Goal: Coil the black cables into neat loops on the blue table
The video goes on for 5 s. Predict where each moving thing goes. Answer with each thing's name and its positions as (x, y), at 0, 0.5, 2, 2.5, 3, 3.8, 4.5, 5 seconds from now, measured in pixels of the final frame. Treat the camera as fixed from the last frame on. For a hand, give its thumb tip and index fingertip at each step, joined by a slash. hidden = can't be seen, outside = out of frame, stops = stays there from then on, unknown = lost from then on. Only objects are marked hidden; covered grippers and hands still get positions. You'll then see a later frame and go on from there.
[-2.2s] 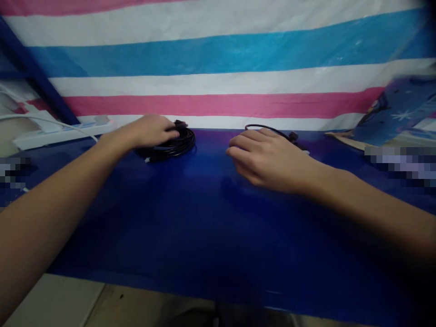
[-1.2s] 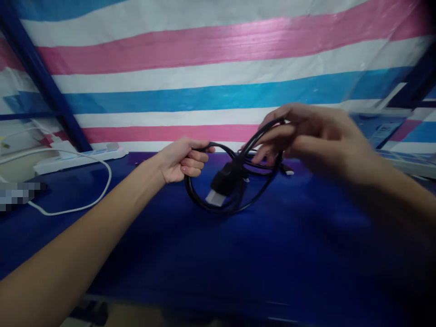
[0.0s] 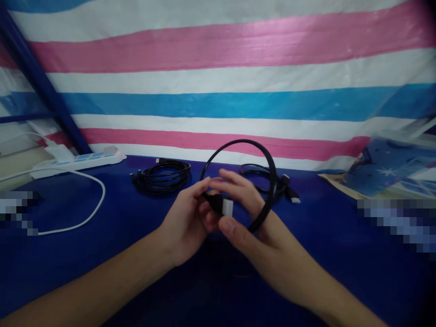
black HDMI cable: (238, 195) (233, 235) (222, 219) (224, 237) (209, 214) (218, 261) (232, 237) (229, 214)
left hand: (214, 182)/(221, 191) (220, 195)/(227, 161) (209, 178)/(215, 178) (209, 178)/(214, 164) unknown
right hand: (216, 230)/(209, 189) (236, 180)/(225, 215) (210, 237)/(205, 268) (199, 265)/(201, 266) (189, 249)/(175, 234) (213, 239)/(240, 262) (228, 215)/(221, 199) (223, 219)/(244, 242)

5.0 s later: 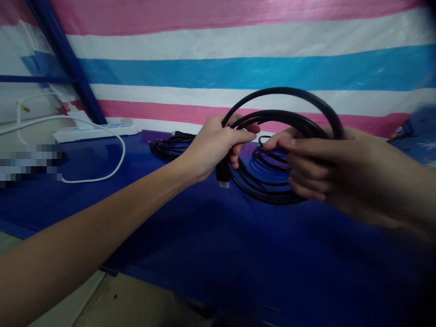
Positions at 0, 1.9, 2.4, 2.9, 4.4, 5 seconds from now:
black HDMI cable: hidden (250, 144) hidden hidden (297, 150) (297, 145)
right hand: (274, 144)/(303, 160) (298, 113)/(290, 121) (284, 126)/(285, 132) unknown

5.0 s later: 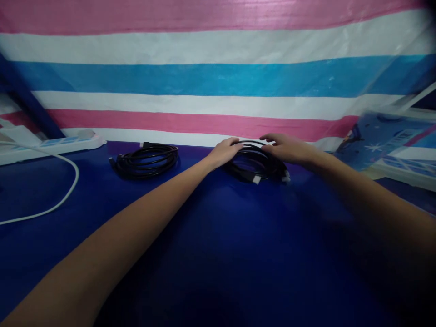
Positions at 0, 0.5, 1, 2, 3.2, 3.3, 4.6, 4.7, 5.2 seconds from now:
black HDMI cable: (255, 160) (255, 161) (250, 181) stops
black HDMI cable: (146, 159) (146, 159) (146, 159) (79, 95) (196, 172) (196, 169) (190, 155) (195, 157) (212, 185)
left hand: (244, 144)/(244, 143) (242, 154)/(243, 146) (232, 143)/(233, 140) (103, 88)/(124, 116) (174, 149)/(175, 158) (170, 137)/(175, 136) (152, 113)/(163, 151) (166, 122)/(174, 151) (213, 170)/(215, 170)
right hand: (262, 149)/(257, 142) (274, 156)/(266, 153) (277, 147)/(275, 144) (206, 177)/(202, 172) (235, 203)/(238, 199) (240, 171)/(242, 172) (204, 175)/(202, 182) (212, 168)/(207, 176) (229, 179)/(214, 167)

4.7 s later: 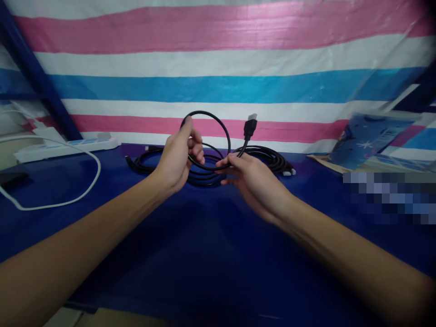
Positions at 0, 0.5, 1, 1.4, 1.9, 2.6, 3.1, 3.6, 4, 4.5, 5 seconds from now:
black HDMI cable: (208, 150) (224, 175) (219, 151) (217, 184) (207, 130) (233, 157) (226, 166) (245, 152) (238, 159) (237, 156) (276, 131)
left hand: (193, 113)/(199, 136) (234, 146)/(232, 152) (220, 141)/(227, 129) (225, 161)/(223, 153) (192, 126)/(195, 124) (217, 166)/(217, 148) (232, 142)/(215, 163) (228, 135)/(221, 140) (233, 148)/(229, 163) (238, 144)/(199, 168) (198, 124)/(195, 134)
right hand: (228, 152)/(223, 159) (242, 163)/(228, 155) (233, 139)/(226, 148) (222, 160)/(232, 169) (191, 192)/(184, 146) (238, 139)/(246, 138) (235, 153)/(247, 162) (254, 126)/(249, 129) (244, 146)/(244, 138) (252, 144)/(253, 144) (281, 115)/(281, 113)

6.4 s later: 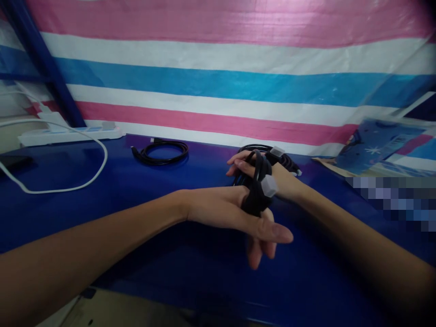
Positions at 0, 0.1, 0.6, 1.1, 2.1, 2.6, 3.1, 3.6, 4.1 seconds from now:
black HDMI cable: (258, 178) (250, 172) (234, 168) (237, 164) (246, 152) (277, 151) (283, 150) (279, 151) (272, 144)
left hand: (300, 238)/(261, 251) (287, 208)/(261, 227) (238, 166)/(233, 169) (244, 163)/(249, 174) (229, 144)/(226, 143) (256, 148)/(256, 143) (260, 147)/(261, 128) (255, 147)/(256, 131) (242, 134)/(242, 128)
right hand: (237, 164)/(231, 163) (238, 162)/(236, 163) (243, 160)/(242, 154) (244, 151)/(243, 149) (249, 144)/(250, 149) (280, 151)/(289, 139) (283, 155)/(278, 143) (281, 153)/(281, 145) (286, 138)/(288, 130)

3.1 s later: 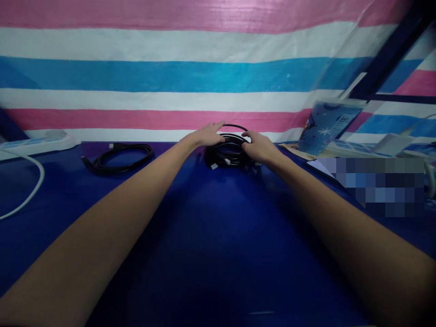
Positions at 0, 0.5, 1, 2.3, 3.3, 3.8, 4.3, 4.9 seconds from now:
black HDMI cable: (232, 144) (229, 145) (214, 139) stops
black HDMI cable: (121, 159) (121, 159) (121, 159) (119, 169) (171, 110) (149, 150) (168, 155) (168, 169)
left hand: (223, 141)/(224, 122) (218, 141)/(220, 125) (201, 130)/(202, 123) (150, 174)/(141, 176) (136, 99)/(141, 117) unknown
right hand: (245, 146)/(241, 135) (243, 145)/(244, 136) (244, 130)/(248, 121) (210, 138)/(203, 133) (184, 131)/(181, 138) (223, 98)/(210, 110) (239, 109)/(242, 93) (195, 154)/(192, 139)

